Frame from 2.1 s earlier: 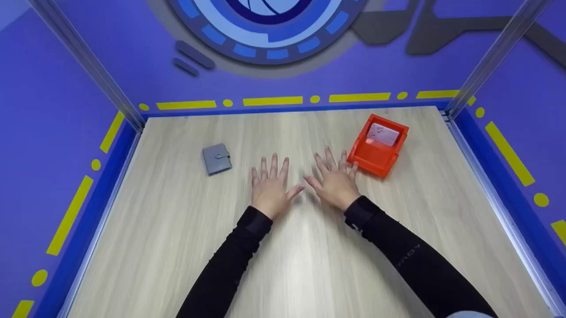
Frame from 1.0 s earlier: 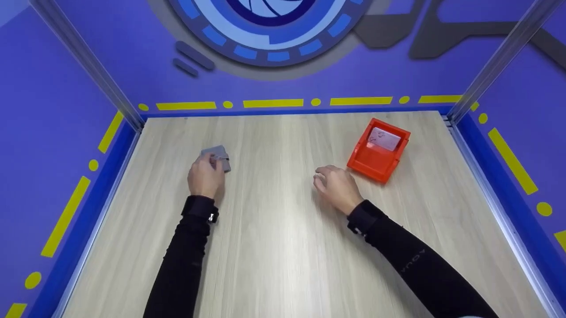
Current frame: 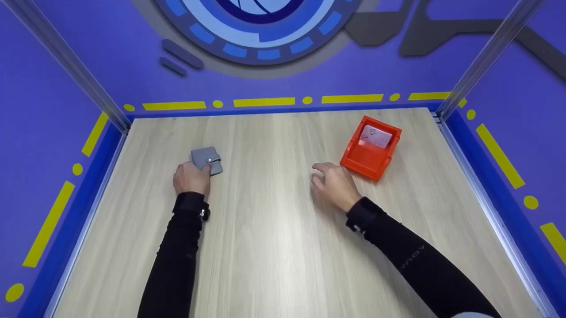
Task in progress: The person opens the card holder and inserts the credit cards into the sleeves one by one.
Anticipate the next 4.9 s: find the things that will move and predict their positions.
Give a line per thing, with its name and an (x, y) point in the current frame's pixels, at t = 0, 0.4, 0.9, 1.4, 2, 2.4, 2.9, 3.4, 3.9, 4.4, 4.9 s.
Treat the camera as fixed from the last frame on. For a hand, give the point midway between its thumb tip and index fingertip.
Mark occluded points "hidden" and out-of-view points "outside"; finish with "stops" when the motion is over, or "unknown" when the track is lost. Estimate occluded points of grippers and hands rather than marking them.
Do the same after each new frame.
gray card holder: (207, 161) (208, 162) (219, 152) (249, 152) (278, 160) (282, 161) (283, 162) (289, 164) (292, 163) stops
left hand: (208, 172) (207, 169) (216, 157) (246, 157) (275, 166) (279, 167) (280, 168) (287, 172) (294, 173) stops
right hand: (317, 175) (318, 175) (317, 173) (315, 171) (308, 170) (306, 171) (305, 172) (304, 174) (303, 172) (304, 172) (311, 169)

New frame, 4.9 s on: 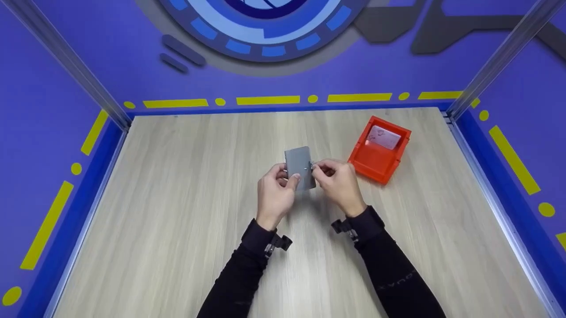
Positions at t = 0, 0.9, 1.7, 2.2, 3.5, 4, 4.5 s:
gray card holder: (300, 168) (295, 167) (299, 173) (300, 175) (309, 175) (307, 178) (304, 180)

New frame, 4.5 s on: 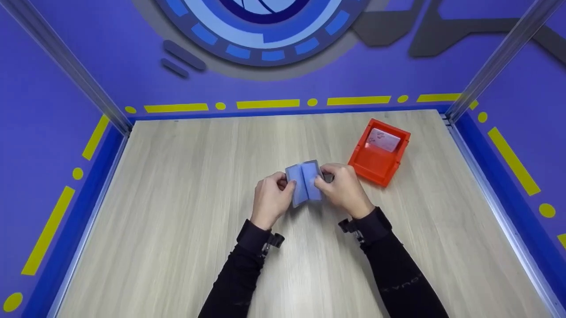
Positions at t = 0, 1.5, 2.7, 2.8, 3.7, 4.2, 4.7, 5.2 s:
gray card holder: (304, 183) (300, 192) stops
left hand: (296, 186) (285, 191) (280, 186) (280, 186) (283, 193) stops

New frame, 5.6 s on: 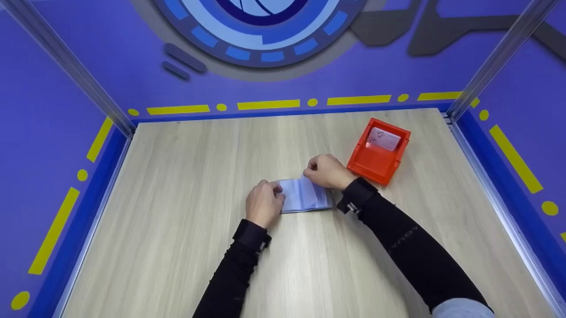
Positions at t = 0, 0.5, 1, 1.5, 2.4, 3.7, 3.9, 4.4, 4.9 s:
pink credit card: (384, 139) (384, 139) (384, 139) (384, 139) (384, 139) (382, 139) (383, 139) (385, 136) (379, 122)
right hand: (311, 178) (297, 180) (300, 180) (309, 186) (323, 174) (402, 136) (401, 136) (405, 135) (391, 133)

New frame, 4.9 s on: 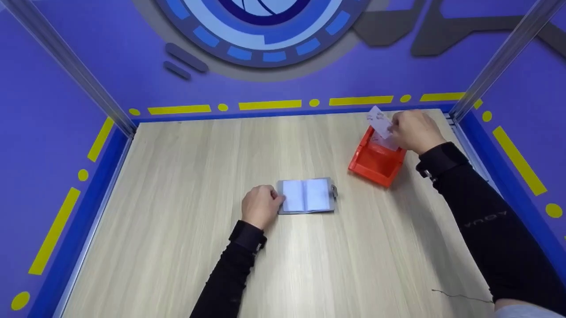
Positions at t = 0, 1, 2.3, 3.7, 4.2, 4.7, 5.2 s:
pink credit card: (381, 123) (313, 187) (312, 191) (313, 191) (310, 191) (307, 191) (301, 193)
right hand: (393, 135) (326, 194) (330, 200) (331, 200) (329, 202) (325, 201) (319, 203)

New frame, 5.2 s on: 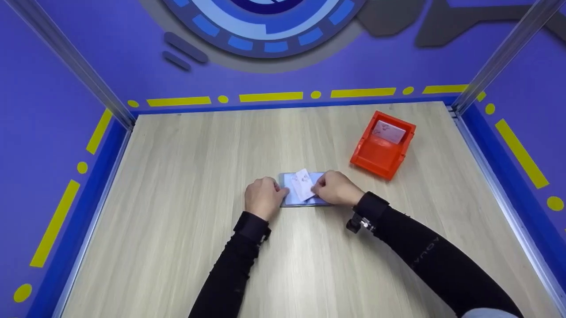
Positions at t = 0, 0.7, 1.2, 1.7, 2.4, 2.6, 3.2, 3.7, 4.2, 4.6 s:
right hand: (321, 196) (319, 195) (313, 198) (308, 201) (317, 171) (322, 173) (323, 179) (324, 177) (321, 173) (320, 173)

